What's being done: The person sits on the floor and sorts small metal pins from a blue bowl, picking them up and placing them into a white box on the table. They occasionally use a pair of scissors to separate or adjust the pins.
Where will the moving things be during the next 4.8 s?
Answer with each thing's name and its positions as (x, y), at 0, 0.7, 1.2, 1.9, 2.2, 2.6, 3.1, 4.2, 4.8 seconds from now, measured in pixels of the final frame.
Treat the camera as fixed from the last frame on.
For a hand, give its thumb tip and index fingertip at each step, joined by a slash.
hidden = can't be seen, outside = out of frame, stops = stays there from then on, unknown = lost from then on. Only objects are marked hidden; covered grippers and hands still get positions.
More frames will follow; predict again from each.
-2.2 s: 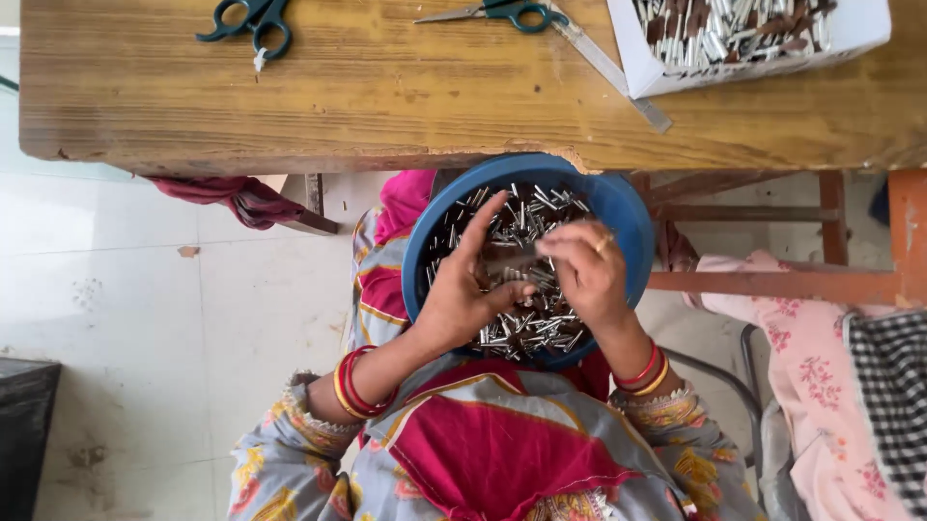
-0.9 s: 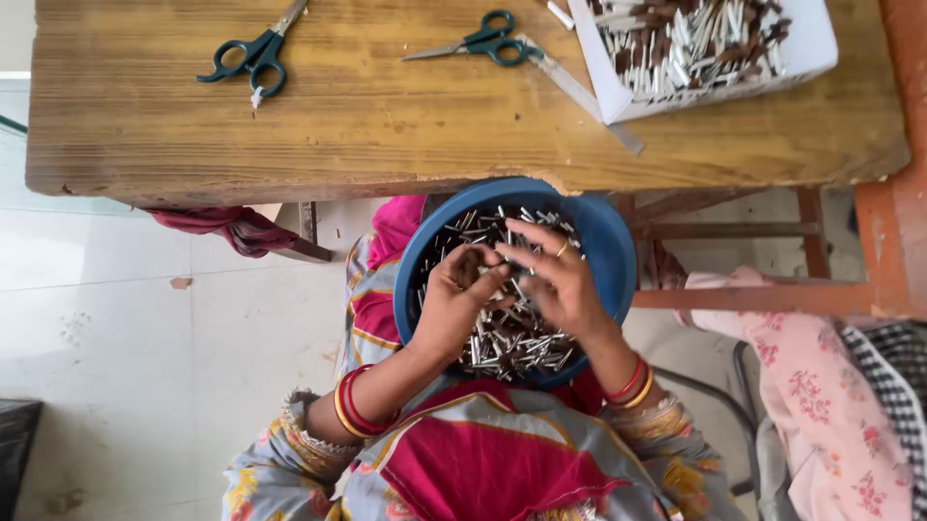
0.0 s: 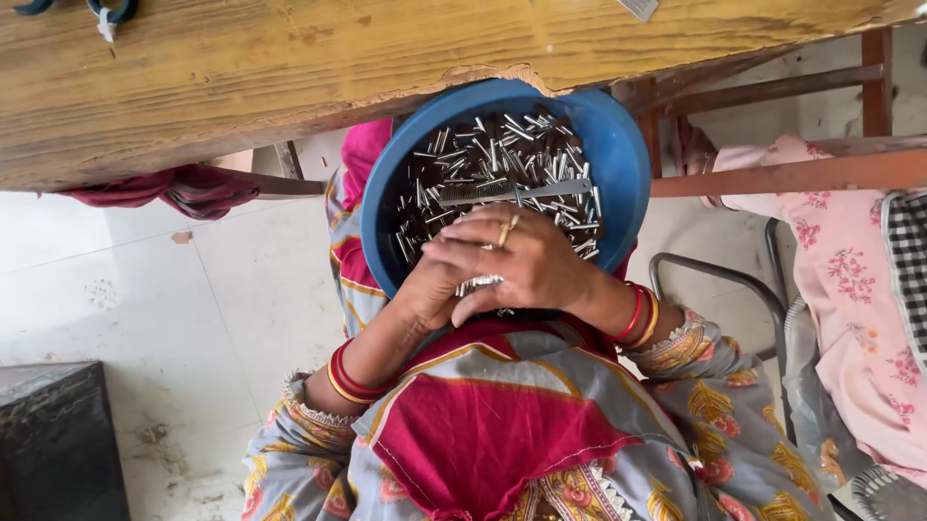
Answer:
metal comb: (517, 194) (512, 217) (507, 210) (504, 191) (517, 182) (513, 196) (515, 177) (530, 194) (530, 194)
bunch of brown-tipped metal pins: (475, 281) (457, 217) (457, 229) (472, 227) (480, 232) (469, 227) (478, 226) (485, 251) (466, 248)
left hand: (488, 254)/(493, 226) (477, 236)/(431, 152) (498, 245)/(448, 146) (506, 246)/(446, 143) (508, 250)/(468, 144) (499, 247)/(445, 141) (509, 246)/(454, 140) (480, 217)/(492, 206) (484, 232)/(483, 201)
right hand: (464, 287)/(439, 233) (522, 200)/(509, 200) (517, 201)/(504, 195) (519, 190)/(504, 190) (521, 182)/(508, 180) (520, 192)/(504, 190) (518, 192)/(505, 186) (480, 300)/(448, 209) (491, 228)/(484, 192)

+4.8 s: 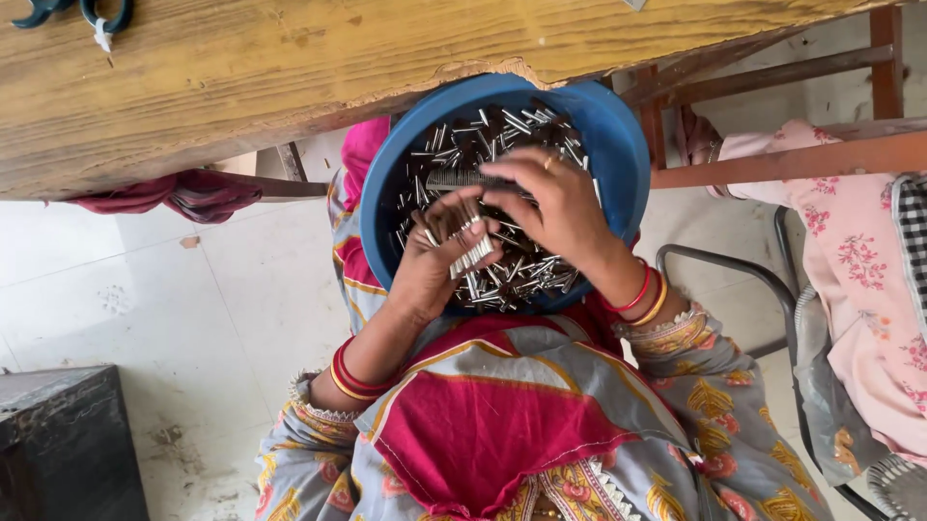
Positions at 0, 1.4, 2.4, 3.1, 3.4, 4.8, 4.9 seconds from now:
metal comb: (478, 179) (511, 188) (530, 194) (552, 133) (520, 118) (491, 148) (491, 148)
bunch of brown-tipped metal pins: (462, 246) (474, 233) outside outside outside hidden hidden
left hand: (479, 230)/(478, 198) (500, 248)/(453, 149) outside (490, 194)/(502, 135) (444, 174)/(439, 136) (485, 203)/(479, 158) (473, 184)/(489, 173)
right hand: (485, 225)/(477, 189) (519, 193)/(508, 190) (511, 219)/(507, 212) (562, 154)/(567, 118) (534, 135)/(526, 103) (495, 194)/(483, 175) (483, 213)/(464, 176)

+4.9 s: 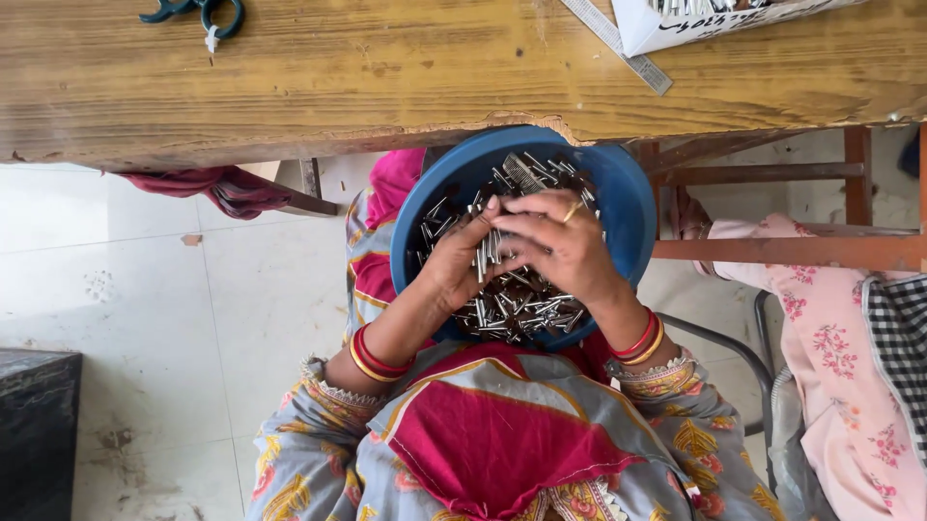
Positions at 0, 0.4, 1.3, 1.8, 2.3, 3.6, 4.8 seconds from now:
metal comb: (530, 181) (530, 181) (530, 181) (530, 181) (530, 181) (530, 181) (534, 208)
bunch of brown-tipped metal pins: (488, 249) (496, 246) (494, 243) (499, 246) (501, 251) (552, 219) (479, 241)
left hand: (500, 216)/(513, 208) (523, 254)/(511, 200) (504, 256)/(485, 177) (522, 257)/(513, 201) (513, 242)/(514, 213) (493, 278)/(512, 248) (490, 232)/(487, 194)
right hand: (510, 244)/(498, 208) (493, 283)/(481, 212) (501, 256)/(487, 224) (490, 284)/(476, 215) (482, 288)/(473, 222) (570, 194)/(582, 215) (546, 222)/(542, 210)

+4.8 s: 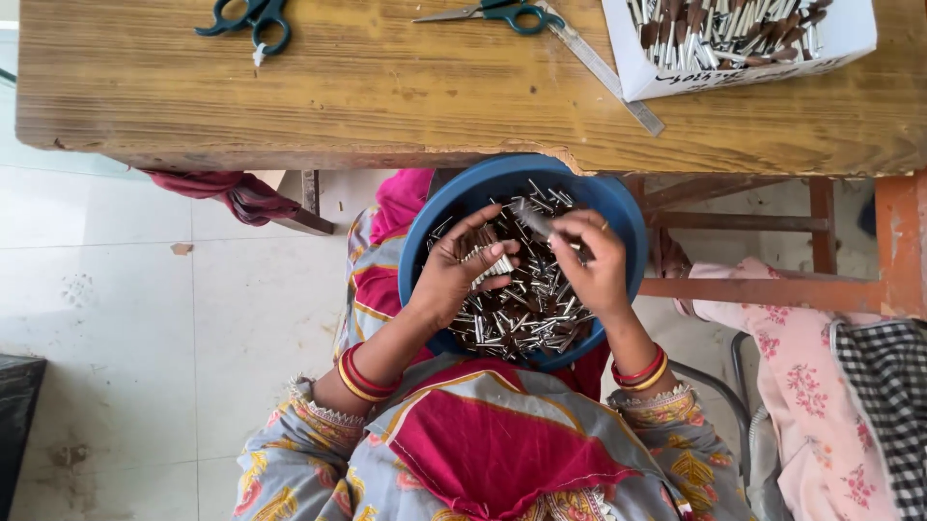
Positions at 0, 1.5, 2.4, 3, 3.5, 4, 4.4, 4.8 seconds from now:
metal comb: (543, 227) (531, 258) (542, 240) (540, 241) (522, 250) (537, 244) (530, 258) (544, 242)
bunch of brown-tipped metal pins: (485, 256) (507, 269) (518, 276) (510, 312) (479, 287) (509, 275) (499, 270) (520, 272)
left hand: (498, 248)/(496, 213) (522, 282)/(498, 185) (543, 293)/(518, 196) (504, 299)/(510, 278) (488, 264)/(493, 242) (521, 284)/(501, 199) (520, 280)/(499, 189) (528, 287)/(508, 192)
right hand: (551, 242)/(549, 231) (554, 243)/(543, 240) (551, 250)/(537, 245) (488, 341)/(477, 277) (523, 258)/(518, 238) (546, 249)/(535, 243) stops

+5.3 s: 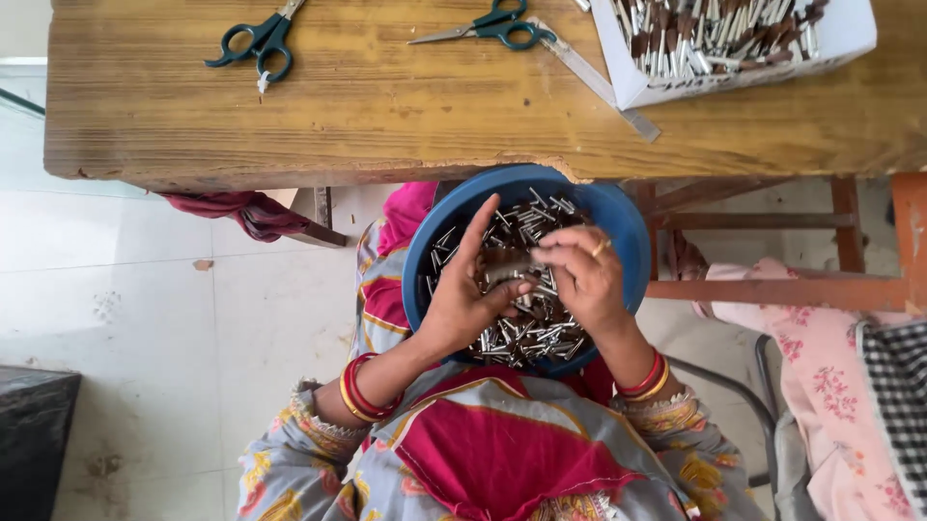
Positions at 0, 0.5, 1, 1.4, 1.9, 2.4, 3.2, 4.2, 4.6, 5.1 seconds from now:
metal comb: (527, 263) (533, 275) (533, 262) (571, 252) (571, 252) (553, 250) (529, 249) (524, 270) (535, 249) (545, 252)
bunch of brown-tipped metal pins: (503, 275) (495, 265) (496, 272) (500, 306) (502, 305) (488, 277) (499, 272) (488, 261) (514, 289) (495, 305)
left hand: (521, 288)/(486, 201) (517, 283)/(482, 194) (524, 288)/(500, 206) (504, 264)/(514, 256) (501, 292)/(504, 269) (494, 259)/(493, 243) (516, 285)/(498, 205) (518, 282)/(493, 201) (538, 306)/(517, 218) (494, 279)/(506, 272)
right hand: (546, 251)/(537, 246) (556, 251)/(549, 250) (548, 249)/(541, 245) (503, 328)/(485, 271) (486, 338)/(468, 274) (530, 255)/(523, 239) (546, 249)/(525, 242) (545, 249)/(530, 245) (544, 253)/(525, 246) (484, 341)/(468, 265)

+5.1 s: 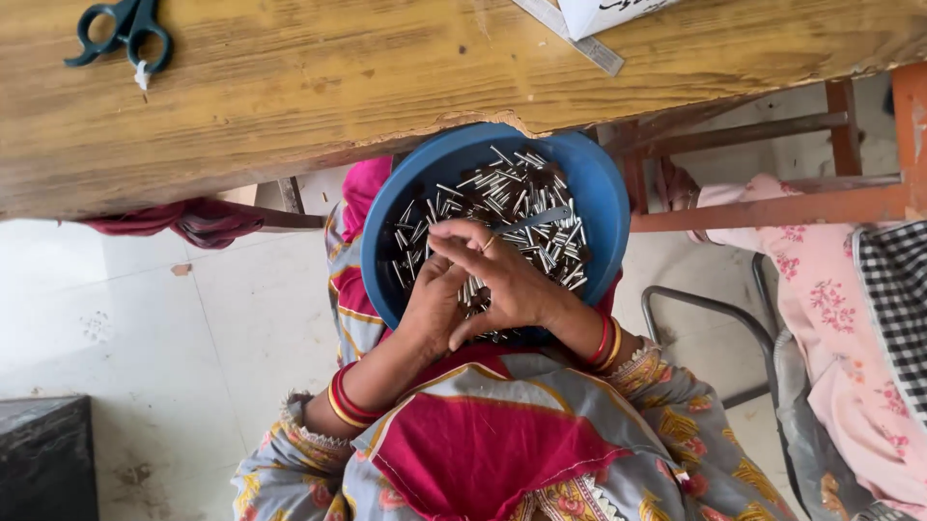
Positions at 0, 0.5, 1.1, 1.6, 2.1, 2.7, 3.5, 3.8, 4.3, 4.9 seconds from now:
metal comb: (521, 223) (497, 226) (496, 260) (494, 232) (497, 214) (499, 215) (535, 203) (548, 198) (507, 184) hidden
bunch of brown-tipped metal pins: (472, 288) (461, 262) (449, 254) (464, 256) (469, 263) (478, 264) (582, 166) outside outside hidden
left hand: (471, 258)/(483, 249) (462, 246)/(462, 221) (487, 268)/(442, 180) (491, 265)/(448, 177) (504, 266)/(456, 175) (500, 264)/(454, 170) (559, 165)/(607, 97) outside (456, 238)/(460, 196) (503, 227)/(507, 207)
right hand: (462, 328)/(436, 250) (503, 234)/(492, 212) (508, 238)/(499, 235) (508, 226)/(500, 218) (513, 219)/(498, 214) (522, 215)/(506, 209) (512, 215)/(519, 207) (563, 214)/(564, 194) (517, 190)/(510, 168) (502, 209)/(493, 193)

